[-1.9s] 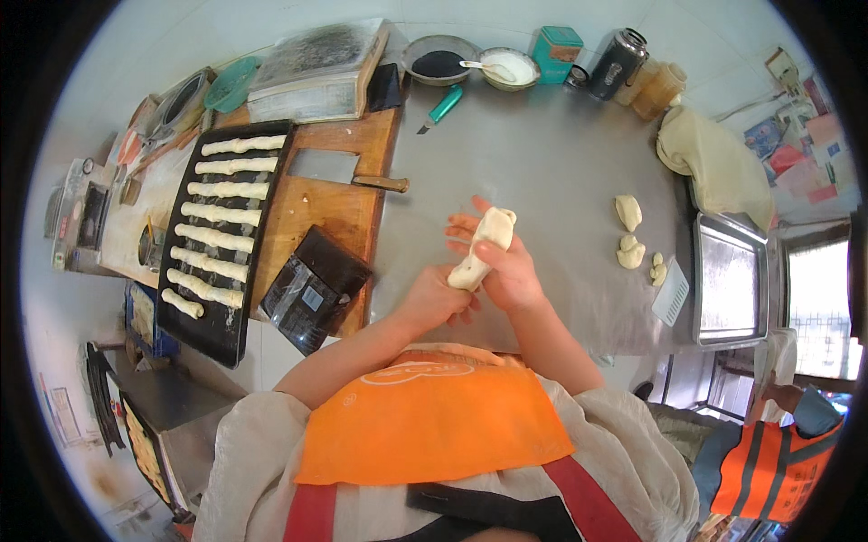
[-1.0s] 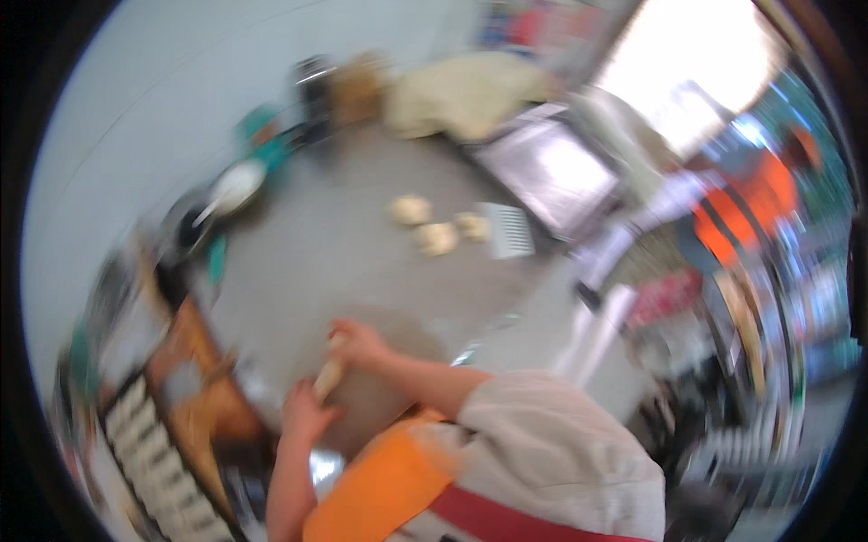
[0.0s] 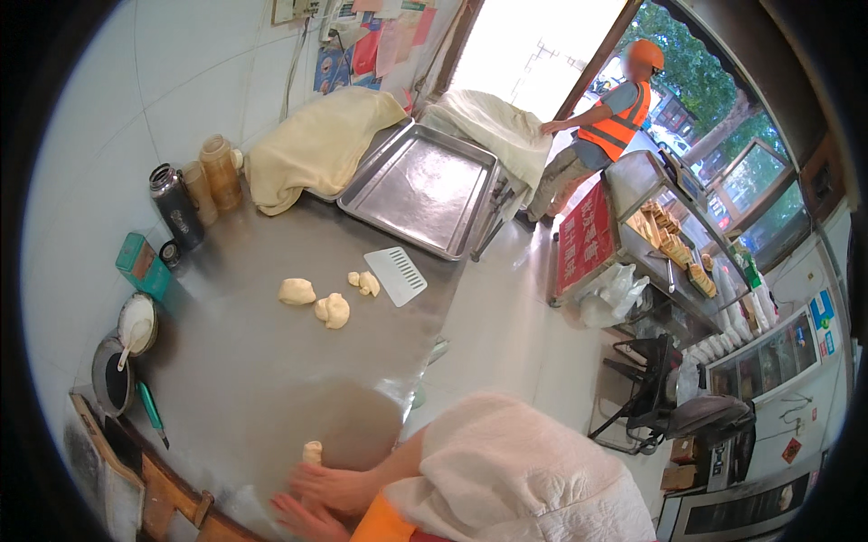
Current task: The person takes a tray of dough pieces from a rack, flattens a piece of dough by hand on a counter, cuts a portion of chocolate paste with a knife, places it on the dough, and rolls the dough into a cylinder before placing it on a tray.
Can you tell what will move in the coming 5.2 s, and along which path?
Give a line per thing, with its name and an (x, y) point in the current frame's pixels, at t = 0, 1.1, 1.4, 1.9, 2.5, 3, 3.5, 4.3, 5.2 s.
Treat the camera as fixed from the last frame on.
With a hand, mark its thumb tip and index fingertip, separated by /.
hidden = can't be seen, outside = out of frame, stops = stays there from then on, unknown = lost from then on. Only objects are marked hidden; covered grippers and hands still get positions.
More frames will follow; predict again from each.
filled dough log: (312, 474) (311, 478) (301, 479) (292, 464) (268, 457) (324, 503) outside outside outside
right hand: (325, 506)/(293, 491) (331, 494)/(292, 481) (328, 488)/(286, 470) (318, 469)/(279, 444) (334, 471)/(298, 452) (344, 478)/(322, 472) outside outside outside

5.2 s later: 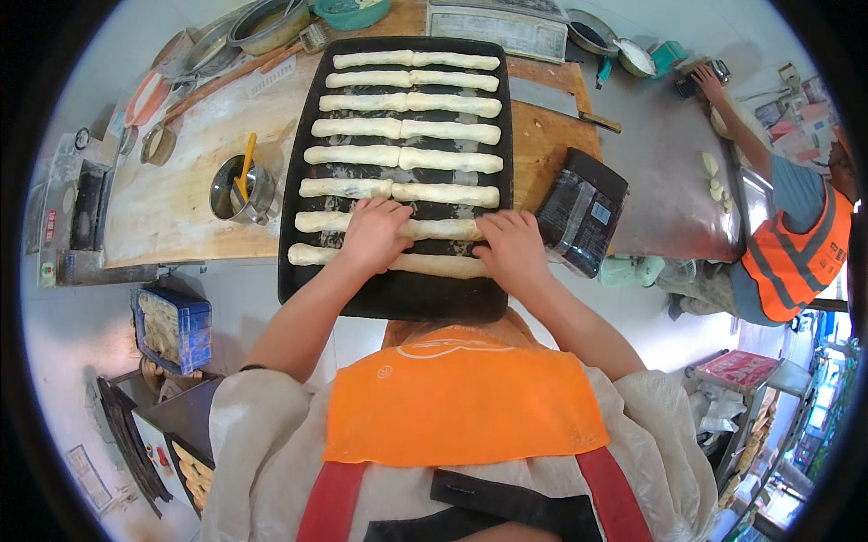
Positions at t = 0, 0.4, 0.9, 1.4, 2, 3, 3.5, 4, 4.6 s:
left hand: (407, 243)/(408, 218) (404, 239)/(410, 214) (423, 211)/(425, 178) (393, 276)/(395, 234) (369, 283)/(376, 246) (338, 238)/(345, 207) (407, 283)/(422, 253) (466, 292)/(472, 256) (614, 267)/(615, 244)
right hand: (480, 255)/(480, 232) (479, 245)/(475, 223) (474, 209)/(474, 193) (461, 283)/(455, 256) (382, 280)/(381, 255) (401, 234)/(404, 216) (477, 288)/(477, 267) (586, 291)/(591, 276) (685, 249)/(688, 235)

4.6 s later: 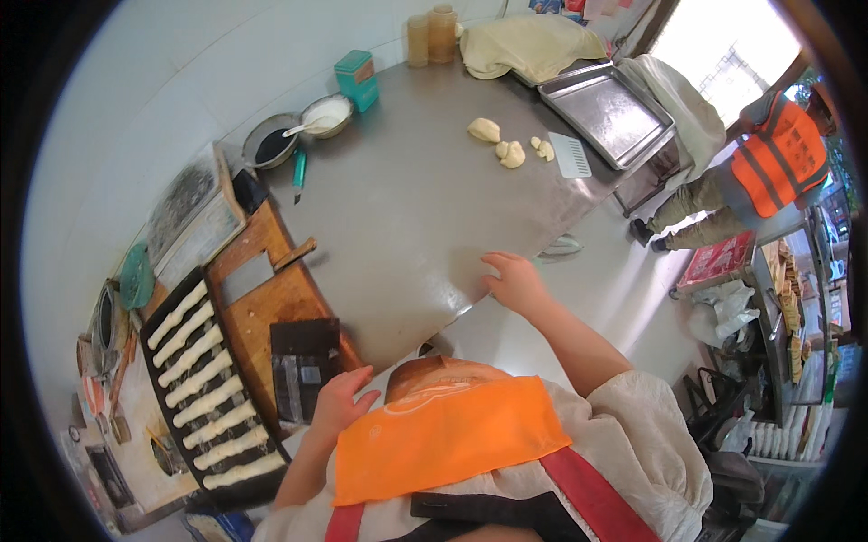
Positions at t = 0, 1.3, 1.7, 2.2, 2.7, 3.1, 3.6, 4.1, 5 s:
large dough piece: (484, 130) (414, 244) (415, 253) stops
cleaver with wooden handle: (260, 272) (260, 272) (260, 272) (260, 272) (260, 272) (260, 272) (260, 272) (260, 272) (305, 323)
left hand: (376, 394)/(368, 368) (424, 303)/(410, 287) (404, 287)/(381, 269) (436, 278)/(411, 253) (425, 277)/(409, 255) (423, 273)/(400, 246) (450, 312)/(427, 282) (359, 319)/(349, 308) (299, 348)/(294, 336)
right hand: (489, 280)/(485, 257) (423, 282)/(404, 244) (423, 298)/(403, 258) (441, 289)/(417, 247) (434, 287)/(409, 252) (431, 278)/(411, 239) (465, 311)/(436, 279) (357, 271)/(332, 251) (372, 337)/(383, 322)

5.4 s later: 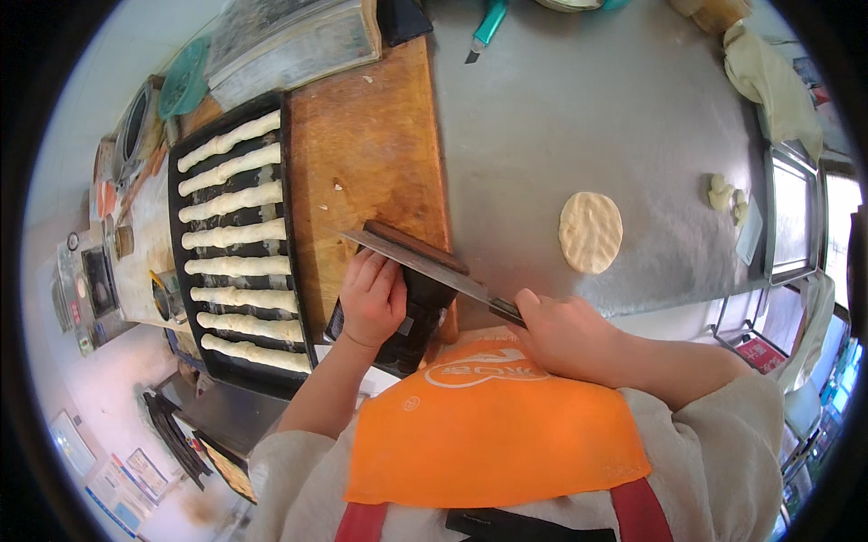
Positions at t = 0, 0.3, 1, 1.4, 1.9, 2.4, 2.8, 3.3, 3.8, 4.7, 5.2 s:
large dough piece: (590, 232) (590, 232) (590, 232) (590, 232) (590, 232) (590, 232) (590, 232) (590, 232) (581, 229) (587, 213) (588, 187)
cleaver with wooden handle: (434, 271) (417, 260) (418, 253) (417, 249) (383, 131) stops
slice of chocolate paste: hidden (412, 237) (412, 237) (412, 237) (422, 225) (567, 248) (624, 221) (624, 239) (603, 236) (606, 208) hidden
left hand: (395, 273)/(395, 256) (395, 269)/(397, 253) (398, 268)/(397, 252) (397, 272)/(398, 257) (388, 213)/(373, 198) (508, 238)/(508, 216) (587, 242)/(598, 210) (569, 231)/(546, 188) (568, 286)/(577, 249) (599, 251)/(599, 199) (592, 208)/(576, 177)
right hand: (515, 328)/(533, 319) (499, 320)/(516, 309) (488, 312)/(510, 297) (486, 298)/(499, 284) (475, 194)/(489, 160) (552, 251)/(542, 229) (603, 215)/(597, 199) (607, 252)/(603, 237) (586, 273)/(589, 239) (628, 153)/(628, 139) (620, 225)/(627, 196)

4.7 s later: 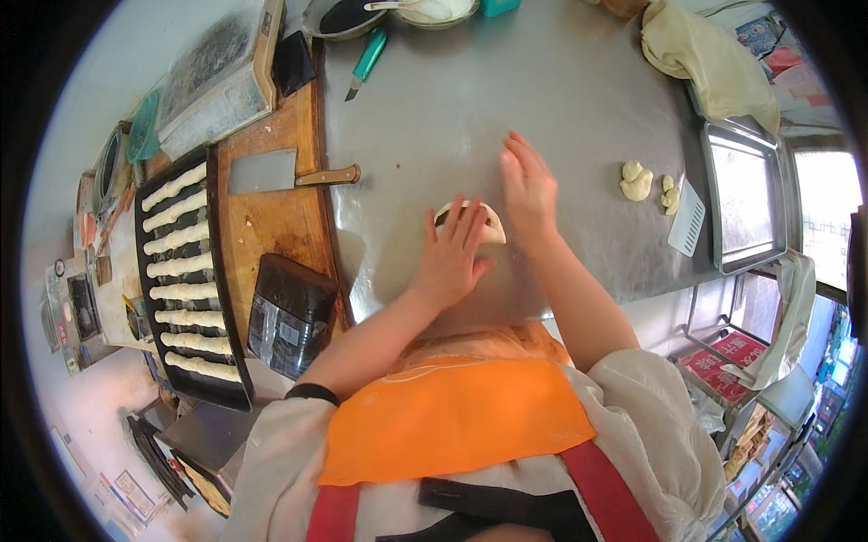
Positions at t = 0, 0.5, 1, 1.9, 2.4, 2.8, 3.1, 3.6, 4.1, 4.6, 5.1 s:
large dough piece: (471, 225) (471, 199) (454, 248) (398, 179) (462, 241) (454, 206) (454, 209) (484, 215) (470, 242) (469, 215) (471, 232)
left hand: (490, 262)/(478, 209) (473, 219)/(459, 190) (481, 282)/(478, 263) (376, 253)/(339, 212) (476, 294)/(477, 250) (470, 257)/(458, 226) (463, 263)/(468, 251) (476, 267)/(473, 266) (484, 286)/(472, 270) (445, 230)/(432, 191) (477, 244)/(452, 202)
right hand: (499, 157)/(504, 143) (501, 233)/(510, 201) (435, 247)/(424, 213) (386, 145)/(376, 128) (440, 182)/(421, 169) (428, 226)/(423, 205) (433, 211)/(432, 190) (469, 189)/(460, 170) (469, 175)/(465, 160) (517, 188)/(521, 173) (477, 257)/(487, 206)

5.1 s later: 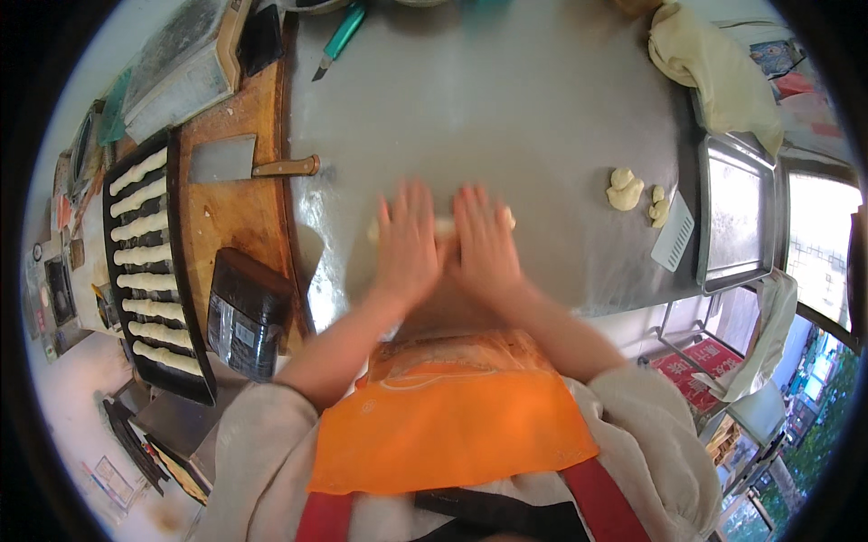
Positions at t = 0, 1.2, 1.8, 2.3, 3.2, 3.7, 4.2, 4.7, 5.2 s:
large dough piece: (443, 226) (434, 314) (264, 439) (169, 425) (147, 387) (149, 387) (152, 375) (148, 400) (148, 400)
lumpy dough piece: (624, 190) (624, 190) (624, 190) (624, 190) (624, 190) (624, 190) (624, 190) (588, 174) (353, 268)
left hand: (448, 239)/(425, 193) (414, 319)/(415, 288) (236, 371)/(249, 369) (173, 401)/(167, 384) (152, 362)/(150, 359) (159, 370)/(154, 363) (182, 369)/(179, 358) (196, 370)/(192, 357) (298, 354)/(297, 340)
right hand: (448, 252)/(463, 199) (474, 307)/(467, 277) (326, 409)/(319, 399) (214, 399)/(213, 385) (187, 378)/(181, 373) (190, 378)/(190, 369) (227, 384)/(228, 375) (582, 174)/(610, 167) (359, 276)/(366, 232)

